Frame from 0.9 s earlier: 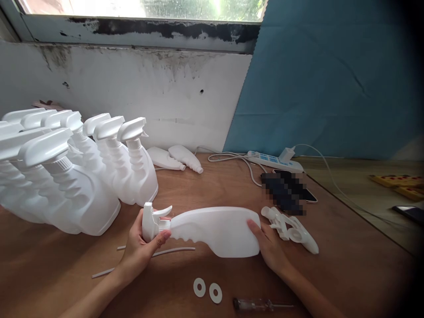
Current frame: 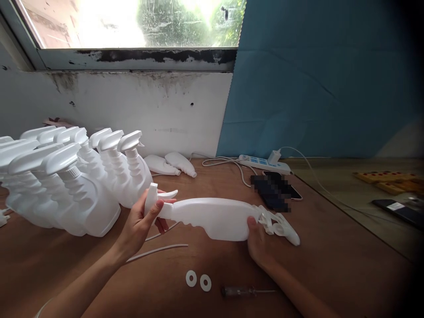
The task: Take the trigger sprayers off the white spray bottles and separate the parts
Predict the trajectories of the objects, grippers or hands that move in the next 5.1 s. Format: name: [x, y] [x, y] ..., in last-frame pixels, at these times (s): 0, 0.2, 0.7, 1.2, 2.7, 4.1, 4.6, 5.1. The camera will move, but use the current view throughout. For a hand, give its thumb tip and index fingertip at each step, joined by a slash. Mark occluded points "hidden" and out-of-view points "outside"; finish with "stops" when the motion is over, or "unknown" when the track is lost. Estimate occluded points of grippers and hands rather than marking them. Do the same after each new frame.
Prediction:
white spray bottle with trigger: [211, 217] [208, 215] [197, 215] [128, 209] [116, 204] stops
white trigger sprayer head: [266, 219] [266, 219] [266, 219] [266, 219] [258, 209] [201, 267] [195, 279] [195, 282]
white ring gasket: [191, 278] [191, 278] [191, 278] [191, 278] [191, 278] [197, 261] [194, 273] [194, 275]
left hand: [163, 199]/[169, 196] [175, 218]/[178, 190] [192, 186]/[196, 194] [134, 173]/[134, 174] [147, 258]/[155, 252] [193, 263]/[194, 257] [193, 266]/[191, 264] [191, 267]/[191, 270]
right hand: [251, 214]/[236, 216] [248, 211]/[231, 211] [222, 225]/[210, 228] [218, 230]/[213, 233] [256, 215]/[254, 207] [201, 260]/[196, 244] [198, 277]/[194, 267] [200, 271]/[194, 271]

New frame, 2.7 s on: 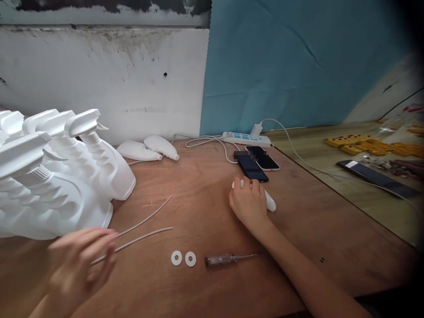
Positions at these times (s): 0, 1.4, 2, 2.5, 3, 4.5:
white trigger sprayer head: [240, 184] [184, 244] [180, 255] [180, 257] [181, 250] [185, 235]
white ring gasket: [176, 258] [179, 241] [178, 252] [178, 254] [179, 247] hidden
left hand: [124, 251]/[132, 244] [174, 246]/[175, 240] [174, 249]/[172, 248] [173, 250]/[172, 253] [174, 249]/[173, 244] [118, 251]/[118, 255]
right hand: [236, 190]/[235, 183] [182, 242]/[177, 228] [180, 258]/[176, 250] [182, 253]/[176, 254] [184, 253]/[180, 250] [186, 239]/[183, 224]

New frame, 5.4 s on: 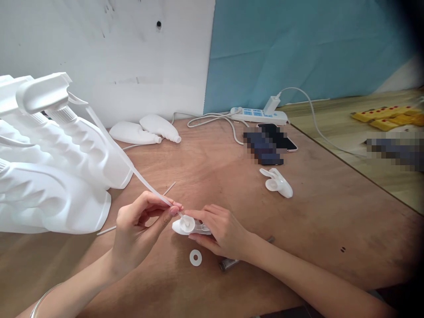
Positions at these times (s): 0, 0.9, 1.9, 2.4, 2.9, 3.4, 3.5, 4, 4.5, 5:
white trigger sprayer head: [189, 226] [194, 230] [190, 230] [191, 217] [182, 223] [181, 211] [182, 207] [191, 155] [180, 145] [185, 136]
thin white dip tube: [129, 165] [100, 257] [156, 267] [213, 156] [174, 167] [169, 165] [170, 163] [176, 142] hidden hidden
left hand: [172, 211]/[171, 209] [184, 226]/[186, 229] [186, 226]/[185, 233] [186, 217]/[181, 198] [179, 218]/[170, 228] [175, 211]/[174, 220] [176, 211]/[177, 216] [177, 219]/[179, 212] [175, 222]/[180, 221] [175, 223]/[179, 224]
right hand: [192, 235]/[187, 215] [194, 236]/[186, 218] [194, 235]/[184, 218] [192, 215]/[191, 202] [178, 213]/[180, 211] [178, 201]/[177, 201] [180, 197]/[179, 195] [189, 155]/[193, 152] [177, 140]/[180, 139] [173, 135]/[178, 133]

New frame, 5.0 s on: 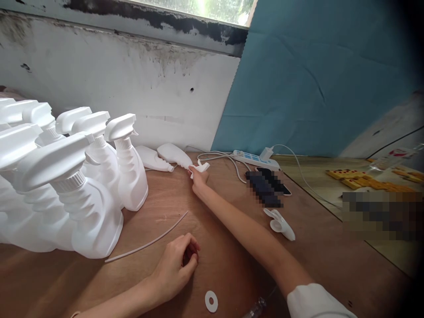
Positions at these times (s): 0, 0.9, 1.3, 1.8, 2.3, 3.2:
white plastic bottle body: [174, 155] [177, 221] [176, 214] [180, 217] [178, 207] [176, 225]
white trigger sprayer head: [199, 169] [256, 217] [252, 217] [249, 215] [255, 219] [248, 217]
left hand: [194, 255]/[199, 257] [162, 224]/[150, 212] [159, 223]/[150, 215] [159, 221]/[151, 219] [153, 219]/[151, 214] [161, 232]/[148, 206]
right hand: [189, 166]/[193, 165] [237, 228]/[237, 211] [236, 226]/[237, 217] [235, 221]/[234, 212] [237, 225]/[240, 215] [238, 221]/[234, 215]

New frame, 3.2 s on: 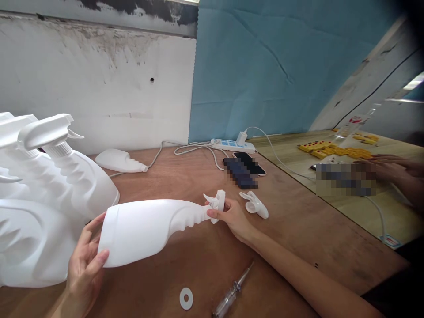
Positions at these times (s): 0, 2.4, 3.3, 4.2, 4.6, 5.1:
white plastic bottle body: [147, 228] [108, 190] stops
white trigger sprayer head: [217, 206] [78, 135] stops
white trigger sprayer head: [255, 205] [255, 205] [255, 216] [170, 261] [170, 257] [173, 256]
white ring gasket: [186, 299] [186, 299] [186, 299] [164, 263] stops
left hand: [114, 243]/[105, 216] outside [170, 284]/[177, 260] [163, 259]/[155, 271] [174, 264]/[152, 277] [169, 275]/[171, 265]
right hand: [206, 212]/[206, 206] [112, 175]/[126, 147] [252, 215]/[244, 209] [169, 253]/[156, 250] [172, 250]/[157, 242] [171, 254]/[158, 239]

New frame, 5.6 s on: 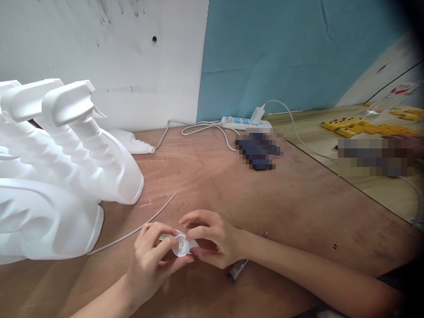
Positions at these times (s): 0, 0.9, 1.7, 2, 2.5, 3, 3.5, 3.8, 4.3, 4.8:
white trigger sprayer head: [182, 245] [179, 241] [177, 244] [179, 240] [182, 242] [181, 244] [183, 242] [180, 237] [175, 233] [175, 234]
white ring gasket: [182, 245] [183, 237] [182, 237] [182, 234] [183, 238] [183, 236] [183, 235] [182, 231] [179, 227] [180, 228]
thin white dip tube: [135, 231] [135, 231] [135, 231] [135, 231] [135, 231] [138, 230] [148, 220] [214, 126] [190, 176] [187, 173]
left hand: [187, 252]/[182, 245] [182, 250]/[185, 243] [181, 249]/[186, 242] [182, 248]/[184, 236] [180, 247]/[185, 239] [178, 247]/[184, 238] [178, 247]/[185, 236] [177, 242]/[178, 230] [174, 239]/[176, 225] [174, 238]/[176, 224]
right hand: [195, 253]/[186, 244] [189, 247]/[182, 240] [189, 243]/[183, 239] [186, 246]/[186, 223] [197, 232]/[184, 215] [176, 199]/[178, 199] [203, 178]/[193, 182] [193, 184]/[196, 183] [179, 216]/[181, 216] [178, 219]/[179, 220]

